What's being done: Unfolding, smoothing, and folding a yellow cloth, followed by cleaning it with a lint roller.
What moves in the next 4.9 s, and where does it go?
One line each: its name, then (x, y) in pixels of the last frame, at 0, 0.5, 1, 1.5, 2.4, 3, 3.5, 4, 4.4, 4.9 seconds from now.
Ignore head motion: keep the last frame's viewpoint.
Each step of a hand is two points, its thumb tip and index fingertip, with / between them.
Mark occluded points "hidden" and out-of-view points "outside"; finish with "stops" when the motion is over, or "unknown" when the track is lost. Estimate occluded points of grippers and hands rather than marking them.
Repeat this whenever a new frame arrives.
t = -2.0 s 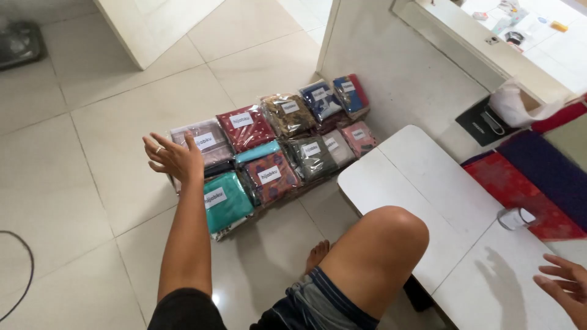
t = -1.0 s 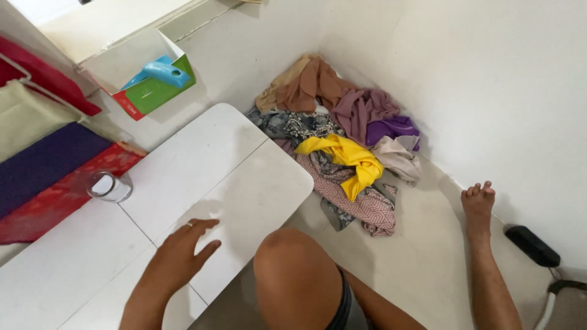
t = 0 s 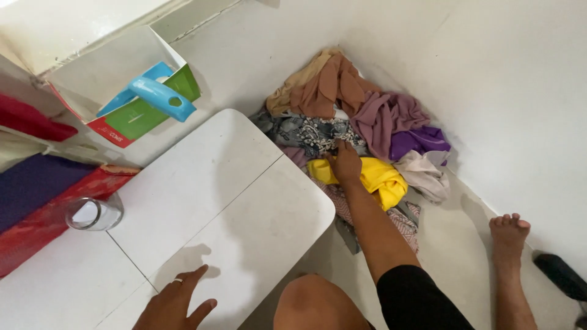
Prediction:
yellow cloth: (371, 177) (355, 182) (408, 204) hidden hidden hidden hidden hidden hidden hidden
left hand: (212, 301)/(201, 269) (205, 301)/(193, 269) (199, 297)/(189, 266) outside outside outside outside outside outside outside
right hand: (327, 154)/(337, 142) (347, 146)/(349, 138) (383, 128)/(387, 123) unknown

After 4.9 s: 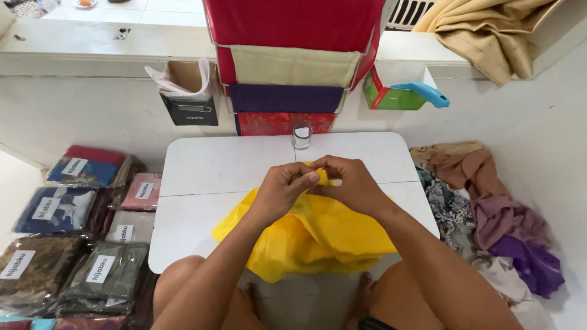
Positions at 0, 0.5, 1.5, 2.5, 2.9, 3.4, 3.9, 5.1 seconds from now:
yellow cloth: (307, 229) (312, 223) (310, 222) (296, 213) (322, 240) (324, 233) (331, 189) (297, 230)
left hand: (316, 173)/(318, 179) (315, 182)/(304, 190) (299, 160)/(299, 166) (37, 144)/(48, 141) (318, 162)/(317, 180) (309, 191)/(308, 181) (233, 161)/(248, 148) (301, 179)/(292, 165)
right hand: (311, 191)/(309, 170) (329, 166)/(328, 169) (335, 163)/(328, 153) (571, 171)/(566, 190) (328, 220)/(330, 170) (325, 177)/(324, 172) (449, 109)/(454, 100) (312, 204)/(304, 191)

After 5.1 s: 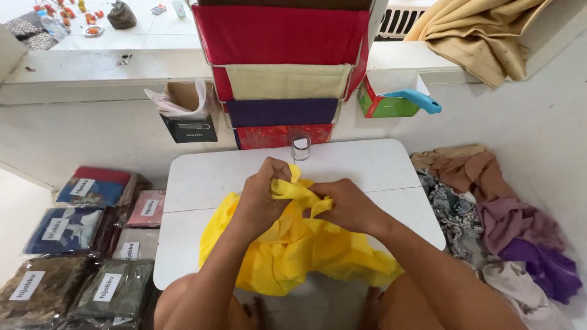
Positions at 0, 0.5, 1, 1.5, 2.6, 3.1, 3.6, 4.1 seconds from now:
yellow cloth: (295, 243) (310, 211) (314, 224) (316, 213) (278, 235) (288, 250) (294, 252) (294, 254)
left hand: (297, 192)/(286, 178) (254, 202)/(238, 186) (235, 206)/(229, 195) (219, 204)/(210, 194) (141, 163)/(136, 155) (280, 199)/(278, 191) (302, 190)/(297, 179) (306, 192)/(304, 187)
right hand: (310, 216)/(302, 203) (417, 145)/(405, 119) (418, 157)/(421, 149) (443, 146)/(450, 139) (384, 287)/(368, 290) (337, 216)/(332, 150) (308, 200)/(310, 169) (311, 201)/(309, 164)

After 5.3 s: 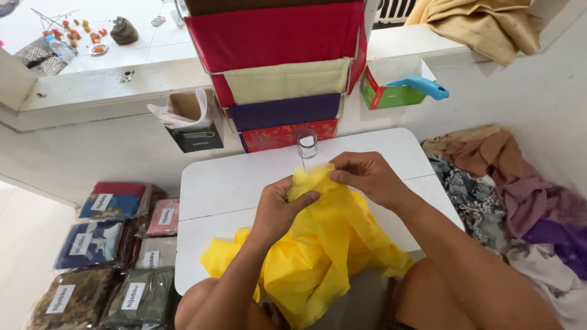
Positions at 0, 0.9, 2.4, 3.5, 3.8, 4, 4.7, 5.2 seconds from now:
yellow cloth: (312, 243) (303, 252) (331, 206) (352, 201) (348, 205) (354, 212) (315, 203) (311, 206)
left hand: (316, 197)/(312, 185) (303, 180)/(309, 185) (204, 199)/(212, 195) (258, 185)/(269, 162) (250, 197)/(253, 184) (240, 219)/(233, 227) (148, 181)/(130, 177) (154, 178)/(151, 166)
right hand: (333, 174)/(330, 177) (337, 193)/(330, 187) (496, 106)/(495, 107) (501, 117)/(496, 115) (479, 114)/(475, 112) (488, 112)/(483, 109) (469, 110)/(470, 111) (487, 110)/(491, 111)

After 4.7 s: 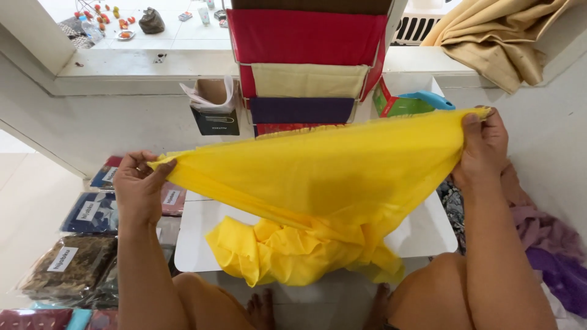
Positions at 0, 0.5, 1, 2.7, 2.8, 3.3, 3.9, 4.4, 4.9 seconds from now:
yellow cloth: (321, 192) (317, 196) (310, 241) (248, 240) (256, 246) (278, 248) (259, 232) (230, 221) (241, 211)
left hand: (170, 163)/(155, 158) (176, 160)/(174, 150) (329, 190)/(324, 164) (52, 140)/(39, 138) (75, 146)/(73, 144) (234, 249)/(246, 233) (178, 167)/(185, 156) (23, 148)/(37, 152) outside/(9, 174)
right hand: (469, 115)/(470, 117) (487, 117)/(491, 119) (324, 178)/(323, 170) (393, 291)/(384, 282) (383, 274)/(368, 257) (262, 251)/(237, 209) (270, 202)/(274, 196) (286, 216)/(298, 214) (349, 198)/(354, 193)

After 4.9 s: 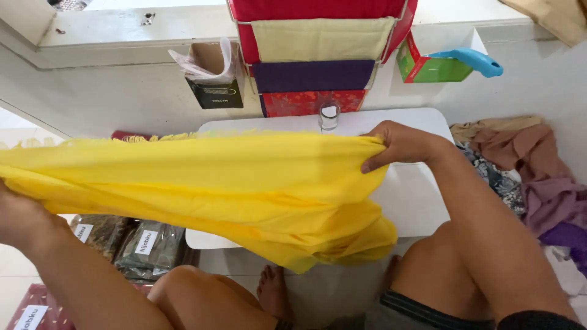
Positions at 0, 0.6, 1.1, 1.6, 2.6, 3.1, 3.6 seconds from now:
yellow cloth: (252, 191) (294, 176) (287, 217) (317, 247) (301, 221) (290, 226) (291, 229)
left hand: outside/(8, 162) (38, 146)/(45, 149) (75, 132)/(80, 164) (293, 176)/(310, 161) (260, 123)/(262, 111) (235, 119)/(236, 109) (234, 123)/(237, 110)
right hand: (370, 171)/(375, 164) (541, 78)/(545, 82) (437, 219)/(427, 192) (298, 222)/(307, 156) (309, 155)/(315, 137) (292, 190)/(289, 187) (274, 209)/(271, 197)

